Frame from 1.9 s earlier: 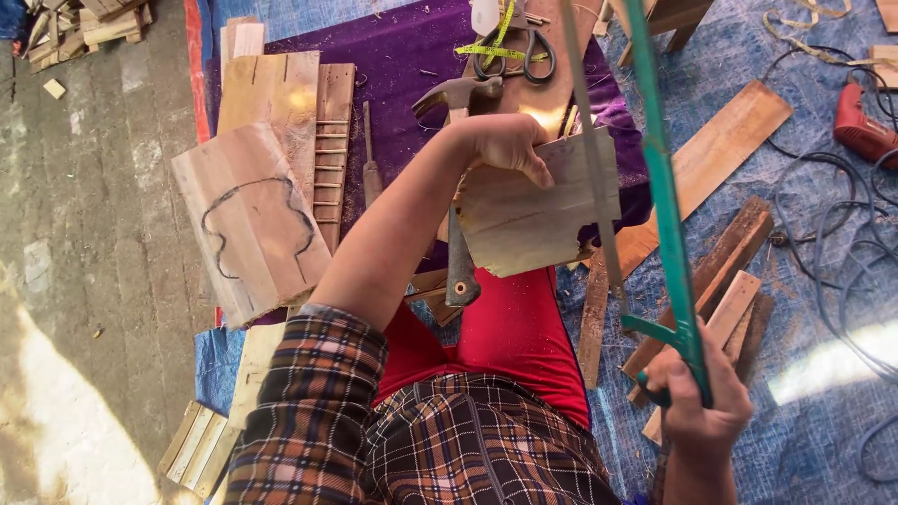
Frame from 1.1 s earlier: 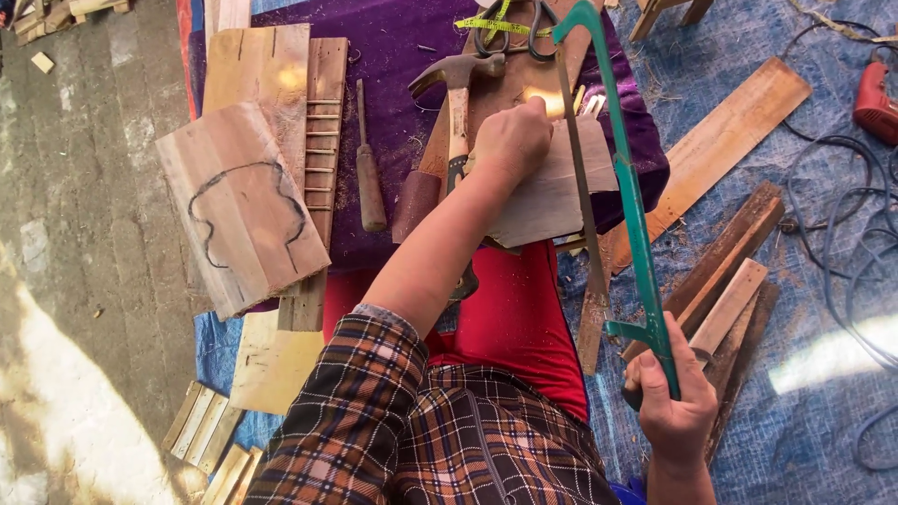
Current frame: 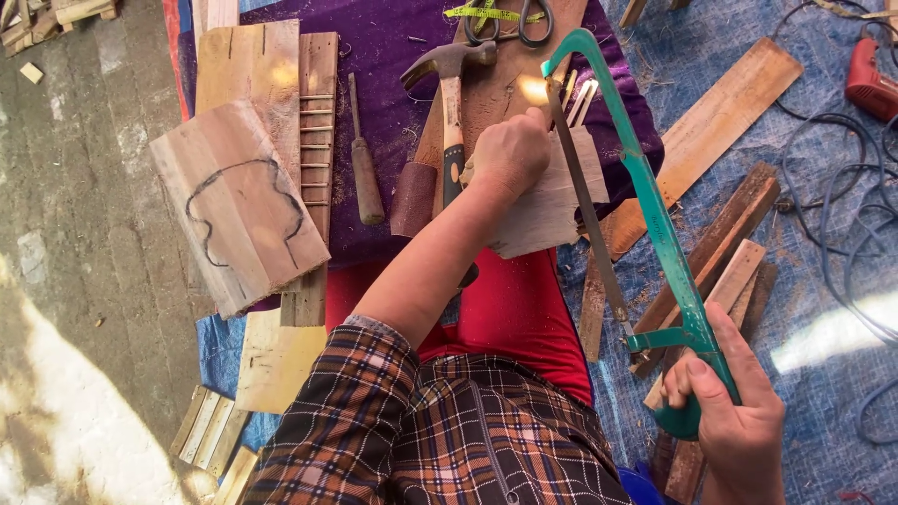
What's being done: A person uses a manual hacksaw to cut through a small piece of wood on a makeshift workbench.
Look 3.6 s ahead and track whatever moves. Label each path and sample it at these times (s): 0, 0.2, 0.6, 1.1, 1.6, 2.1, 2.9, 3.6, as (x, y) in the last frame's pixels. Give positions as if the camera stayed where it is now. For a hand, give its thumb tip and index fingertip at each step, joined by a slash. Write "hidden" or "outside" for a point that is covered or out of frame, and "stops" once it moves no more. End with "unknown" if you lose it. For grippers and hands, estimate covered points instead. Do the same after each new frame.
green hacksaw: (652, 210) (652, 211) (645, 217) (608, 142) (646, 223) (646, 219) (652, 233) (650, 239)
right hand: (693, 369)/(707, 308) (692, 371)/(706, 311) (684, 371)/(699, 312) (642, 276)/(649, 226) (684, 384)/(697, 322) (687, 379)/(695, 313) (703, 399)/(712, 337) (697, 401)/(706, 337)

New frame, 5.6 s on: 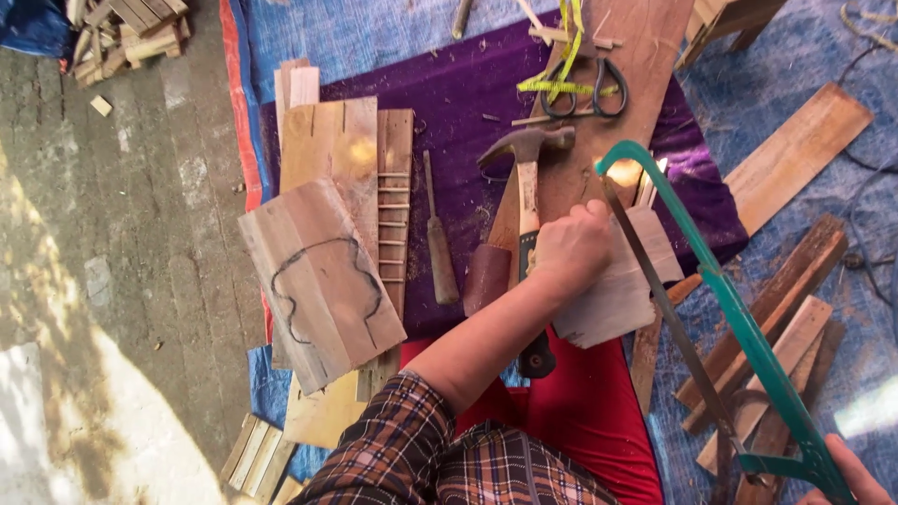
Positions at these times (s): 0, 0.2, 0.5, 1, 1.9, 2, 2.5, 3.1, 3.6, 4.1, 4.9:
green hacksaw: hidden hidden (687, 301) (722, 281) (741, 260) (740, 280) (762, 214) (758, 192) (787, 214) (799, 222) (773, 261)
small thin greyish wood panel: (608, 278) (599, 272) (595, 274) (624, 276) (633, 276) (634, 271) (631, 259) (623, 233) (649, 206) (650, 202) (647, 196)
left hand: (595, 223)/(590, 227) (591, 220)/(584, 224) (591, 215)/(586, 221) (643, 216)/(632, 222) (651, 211)/(641, 220) (652, 208)/(641, 218) (675, 189)/(654, 197) (638, 190)/(645, 180) (662, 198)/(653, 180) (632, 201)/(637, 199) (629, 202)/(627, 189)

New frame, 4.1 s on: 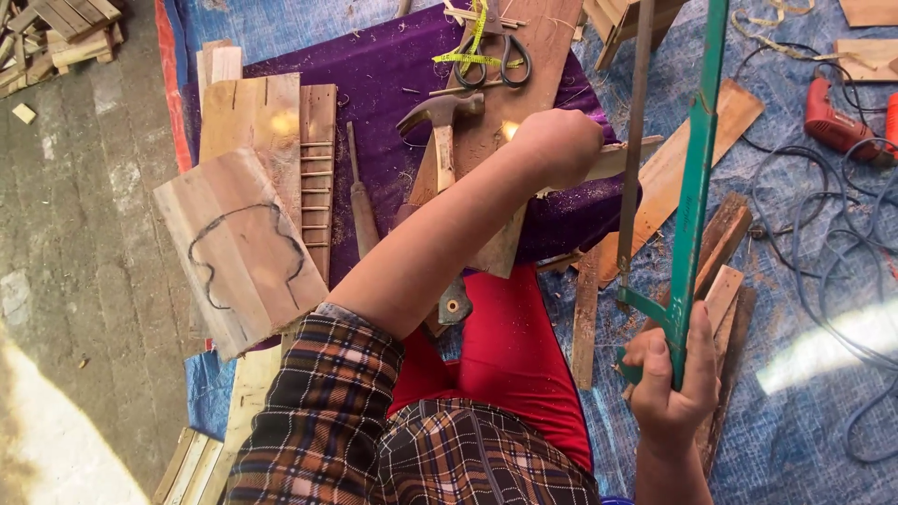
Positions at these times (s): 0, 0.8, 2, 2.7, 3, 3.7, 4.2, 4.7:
green hacksaw: (697, 151) (685, 195) (739, 221) (689, 230) (675, 241) (667, 214) (668, 205) (664, 259)
small thin greyish wood panel: (586, 161) (584, 158) (613, 188) (598, 225) (594, 223) (592, 222) (589, 220) (589, 214)
left hand: (570, 161)/(576, 161) (569, 164)/(567, 154) (618, 190)/(632, 159) (624, 177)/(609, 175) (614, 165)/(602, 173) (609, 160)/(599, 173) (605, 160)/(598, 170) (604, 155)/(594, 167)
right hand: (661, 345)/(700, 304) (666, 382)/(702, 341) (703, 411)/(750, 368) (659, 374)/(695, 328) (657, 394)/(689, 347) (638, 358)/(670, 312) (653, 344)/(679, 297) (651, 412)/(679, 362)

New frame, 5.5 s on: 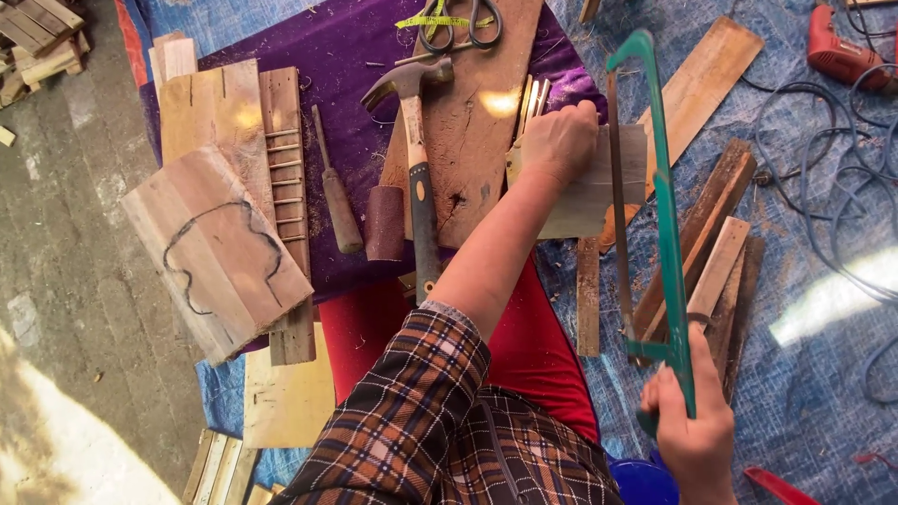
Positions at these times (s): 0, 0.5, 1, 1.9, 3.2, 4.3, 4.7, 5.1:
green hacksaw: (666, 213) (667, 119) (669, 211) (642, 108) (657, 213) (655, 94) (655, 190) (649, 89)
right hand: (668, 366)/(695, 319) (667, 236)/(687, 190) (670, 379)/(695, 323) (655, 243)/(673, 194) (655, 369)/(681, 317) (647, 220)/(671, 175) (647, 342)/(671, 295) (643, 203)/(667, 156)

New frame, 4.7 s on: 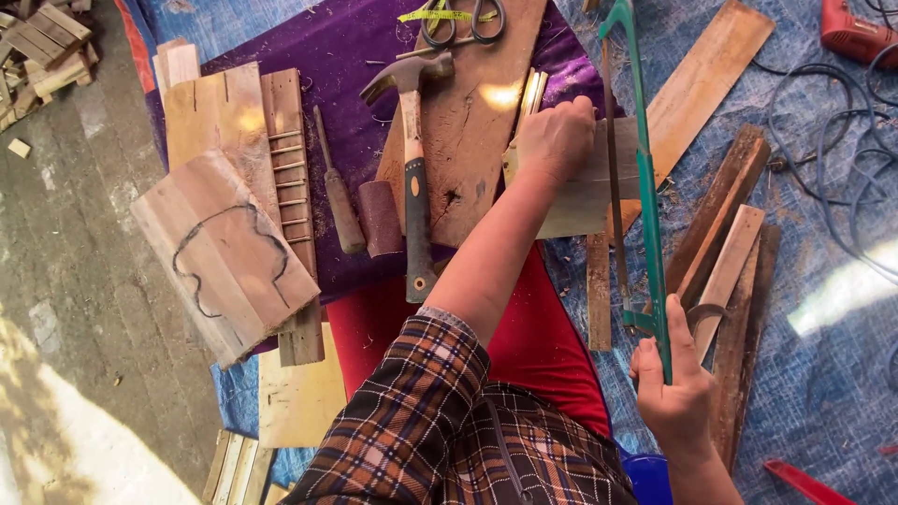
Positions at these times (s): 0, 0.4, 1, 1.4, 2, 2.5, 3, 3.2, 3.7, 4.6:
green hacksaw: (648, 189) (635, 87) (646, 155) (633, 111) (638, 104) (650, 197) (658, 195) (629, 174) (654, 207) (652, 195)
left hand: (583, 114)/(574, 126) (585, 117)/(569, 123) (581, 119)/(575, 123) (576, 119)/(569, 122) (584, 111)/(570, 128) (579, 110)/(567, 127) (571, 111)/(563, 126) (572, 109)/(559, 123) (567, 113)/(555, 128) (574, 118)/(561, 123)
right hand: (647, 346)/(669, 297) (635, 203)/(657, 155) (649, 304)/(671, 255) (638, 235)/(659, 182) (641, 236)/(663, 184) (655, 361)/(678, 305) (678, 342)/(701, 282) (643, 320)/(664, 266) (670, 365)/(692, 307) (666, 351)/(686, 301)

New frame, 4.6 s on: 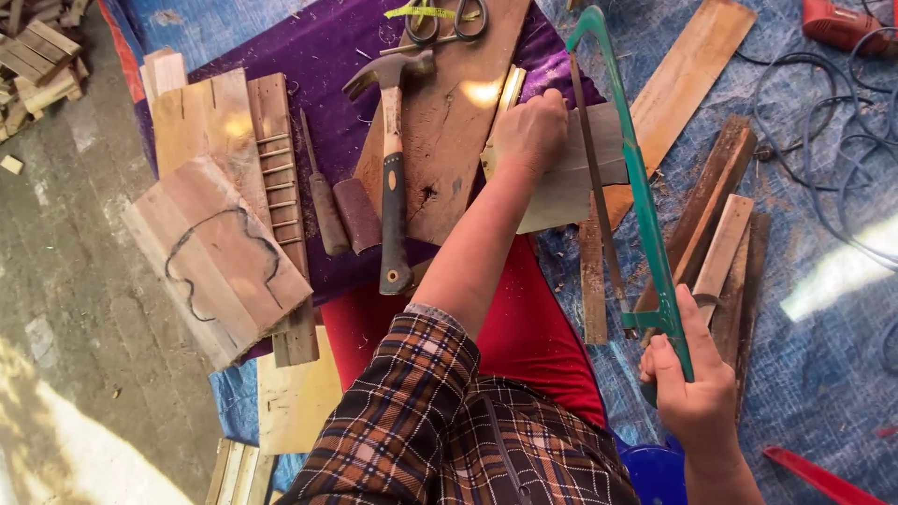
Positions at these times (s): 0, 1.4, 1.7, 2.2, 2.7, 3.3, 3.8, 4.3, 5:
green hacksaw: (638, 185) (625, 169) (621, 161) (630, 161) (619, 98) (633, 168) (623, 161) (612, 89) (619, 111)
right hand: (657, 340)/(675, 290) (637, 313)/(656, 265) (634, 301)/(653, 251) (640, 316)/(660, 267) (628, 216)/(647, 168) (645, 312)/(666, 260) (633, 317)/(652, 266) (619, 223)/(639, 173) (631, 238)/(649, 188)

